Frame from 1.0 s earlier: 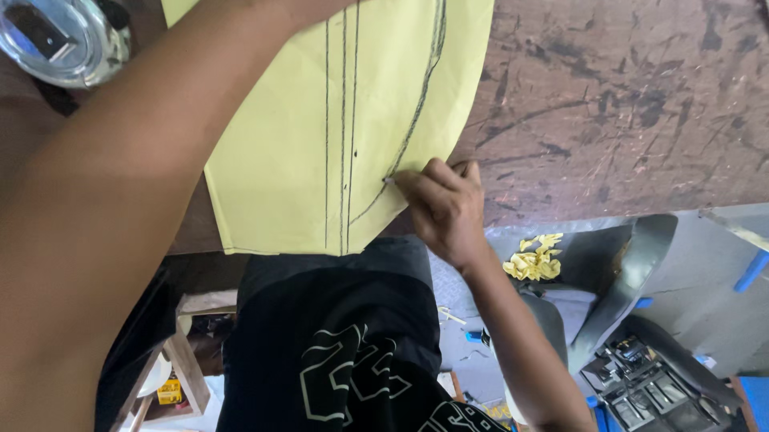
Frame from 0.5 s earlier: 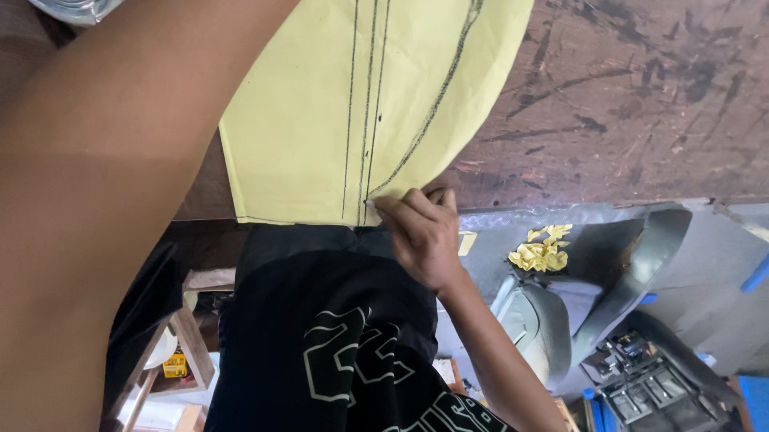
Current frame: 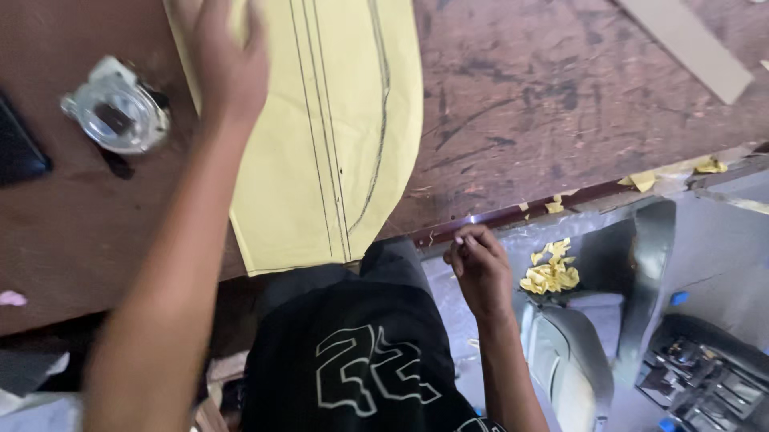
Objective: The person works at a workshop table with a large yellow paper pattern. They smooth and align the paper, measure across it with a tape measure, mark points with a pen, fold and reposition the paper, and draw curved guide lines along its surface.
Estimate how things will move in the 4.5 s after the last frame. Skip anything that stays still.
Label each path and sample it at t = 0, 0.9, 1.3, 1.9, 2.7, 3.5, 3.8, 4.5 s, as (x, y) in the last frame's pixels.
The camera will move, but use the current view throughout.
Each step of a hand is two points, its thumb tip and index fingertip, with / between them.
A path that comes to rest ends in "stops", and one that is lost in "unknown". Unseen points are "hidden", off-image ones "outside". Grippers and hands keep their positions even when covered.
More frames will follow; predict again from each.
large yellow paper pattern: (318, 126) (318, 126) (267, 110) (295, 118) outside (351, 53) (372, 64) (355, 125)
left hand: (253, 10)/outside (208, 127)/(155, 74) (237, 134)/(178, 97) (244, 153)/(232, 150) (328, 108)/(333, 70) (214, 230)/(149, 235) (343, 168)/(302, 129) (393, 165)/(340, 110)
right hand: (471, 241)/(461, 240) (411, 139)/(438, 124) (371, 125)/(401, 108) (393, 104)/(418, 89) outside (507, 37)/(521, 17) (509, 53)/(520, 9) (515, 140)/(524, 106)

